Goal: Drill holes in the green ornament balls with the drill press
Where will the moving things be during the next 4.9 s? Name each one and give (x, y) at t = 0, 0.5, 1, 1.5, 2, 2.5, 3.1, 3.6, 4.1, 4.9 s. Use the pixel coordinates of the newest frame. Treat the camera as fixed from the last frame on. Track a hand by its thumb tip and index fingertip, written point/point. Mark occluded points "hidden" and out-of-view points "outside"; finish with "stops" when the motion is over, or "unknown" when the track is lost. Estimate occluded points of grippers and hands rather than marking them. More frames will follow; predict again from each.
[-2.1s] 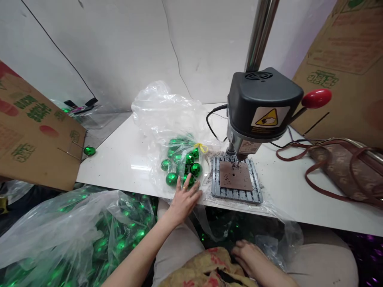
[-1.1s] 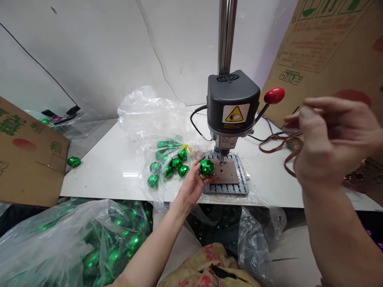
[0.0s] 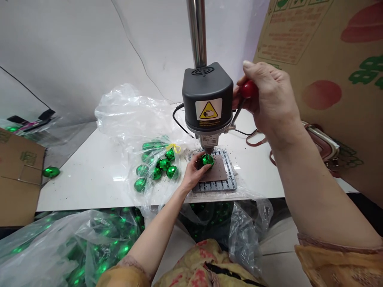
drill press lever with red knob: (248, 89) (247, 94) (247, 99) (252, 133) (251, 145) (252, 152) (252, 120) stops
left hand: (210, 164)/(205, 152) (215, 170)/(208, 157) (216, 169)/(208, 158) (216, 168)/(208, 159) (215, 169)/(208, 159) (215, 168)/(208, 159) (212, 171)/(204, 162) unknown

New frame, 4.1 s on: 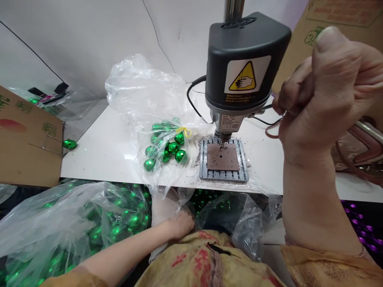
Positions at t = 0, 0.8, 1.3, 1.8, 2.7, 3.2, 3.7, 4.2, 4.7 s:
drill press lever with red knob: (302, 96) (299, 99) (300, 97) (305, 97) (310, 94) (315, 92) (317, 92) (317, 92) (294, 129)
green ornament ball: (181, 156) (181, 156) (181, 155) (263, 226) (186, 216) (211, 153) (218, 153) (222, 152) (222, 153)
left hand: (191, 229)/(190, 232) (173, 156)/(177, 153) (189, 163)/(190, 151) (264, 245)/(270, 228) (189, 230)/(197, 220) (211, 152)/(207, 144) (223, 159)/(217, 144) (229, 158)/(223, 144) (229, 158)/(222, 145)
right hand: (325, 36)/(307, 99) (328, 37)/(303, 99) (328, 36)/(304, 101) (340, 31)/(307, 100) (338, 34)/(303, 101) (332, 36)/(304, 101) (339, 32)/(305, 100) (331, 38)/(304, 103) (300, 106)/(293, 142)

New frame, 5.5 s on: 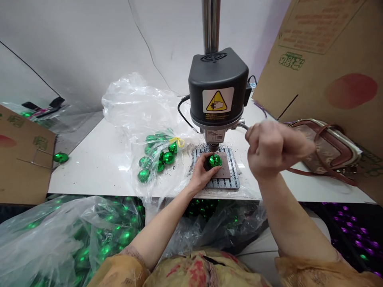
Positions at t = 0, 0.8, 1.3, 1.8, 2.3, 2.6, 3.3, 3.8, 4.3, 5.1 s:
drill press lever with red knob: (263, 143) (265, 121) (267, 120) (270, 121) (271, 120) (271, 121) (267, 99) (258, 81) (259, 81) (261, 142)
green ornament ball: (168, 158) (165, 157) (167, 146) (206, 161) (211, 158) (211, 161) (213, 160) (210, 157) (215, 161) (214, 162)
left hand: (220, 166)/(213, 154) (173, 161)/(174, 153) (175, 154)/(176, 140) (209, 163)/(204, 154) (214, 164)/(208, 152) (216, 166)/(211, 154) (218, 165)/(210, 152) (213, 161)/(207, 150) (219, 168)/(212, 155) (219, 169)/(212, 155)
right hand: (261, 123)/(261, 150) (267, 88)/(264, 126) (267, 89)/(264, 127) (267, 92)/(266, 127) (271, 93)/(266, 126) (270, 93)/(265, 127) (270, 60)/(265, 108) (255, 42)/(259, 74) (258, 39)/(260, 72) (262, 124)/(268, 151)

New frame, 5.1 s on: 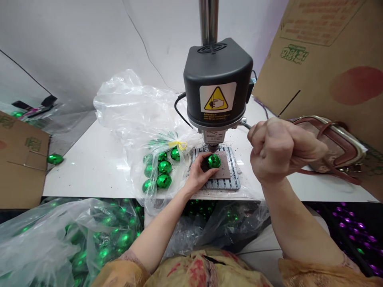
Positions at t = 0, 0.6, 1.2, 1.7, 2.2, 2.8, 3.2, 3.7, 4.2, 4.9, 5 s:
drill press lever with red knob: (266, 143) (263, 154) (273, 112) (269, 115) (271, 116) (276, 113) (275, 111) (274, 126) (266, 145) (263, 156) (270, 140)
green ornament ball: (214, 162) (214, 162) (208, 174) hidden hidden hidden hidden hidden hidden hidden hidden
green ornament ball: (175, 153) (175, 153) (175, 153) (175, 153) (173, 155) (206, 159) (210, 160) (214, 161) stops
left hand: (219, 169)/(212, 154) (218, 169)/(212, 155) (215, 181)/(208, 169) (174, 171)/(178, 165) (178, 156)/(177, 150) (206, 161)/(204, 154) (214, 166)/(206, 153) (219, 167)/(211, 154) stops
right hand: (268, 124)/(273, 153) (256, 143)/(271, 161) (275, 69)/(272, 118) (275, 71)/(267, 117) (285, 71)/(269, 119) (281, 72)/(271, 120) (284, 71)/(273, 121) (276, 89)/(274, 133) (268, 129)/(277, 155) (259, 143)/(270, 164) (268, 119)/(271, 151)

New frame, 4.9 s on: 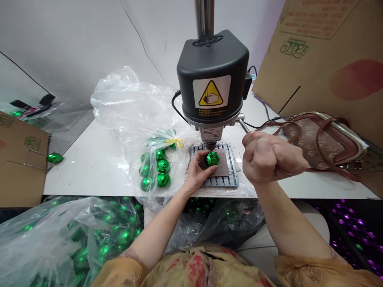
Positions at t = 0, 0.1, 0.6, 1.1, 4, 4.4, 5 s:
drill press lever with red knob: (260, 153) (266, 137) (267, 114) (268, 113) (260, 150) (263, 137) (268, 109)
green ornament ball: (212, 159) (212, 159) (204, 216) hidden hidden hidden hidden
green ornament ball: (163, 166) (163, 166) (163, 166) (164, 164) (212, 159) (212, 160) hidden
left hand: (218, 165)/(210, 152) (218, 165)/(209, 153) (206, 222)/(205, 206) (172, 165)/(169, 157) (217, 166)/(209, 154) (217, 165)/(208, 154) (170, 184)/(175, 175)
right hand: (256, 140)/(268, 161) (265, 114)/(269, 148) (275, 70)/(270, 120) (277, 70)/(267, 123) (256, 141)/(270, 160) unknown

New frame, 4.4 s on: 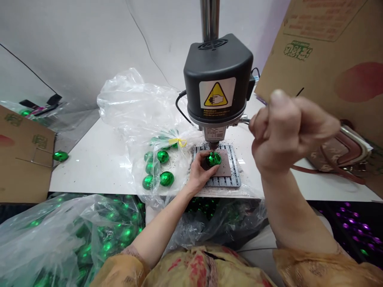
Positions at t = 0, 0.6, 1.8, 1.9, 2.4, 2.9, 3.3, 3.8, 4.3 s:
drill press lever with red knob: (265, 137) (270, 109) (276, 108) (276, 108) (272, 127) (264, 146) (263, 150) (273, 105) (269, 109)
green ornament ball: (166, 179) (163, 178) (210, 157) (212, 157) (213, 159) (214, 159) (214, 160) (211, 170) hidden
left hand: (219, 165)/(211, 154) (173, 183)/(177, 174) (209, 156)/(207, 150) (211, 157)/(209, 151) (219, 165)/(212, 152) (219, 165)/(212, 152) (219, 165)/(211, 153) (219, 176)/(211, 166) (172, 169)/(181, 162)

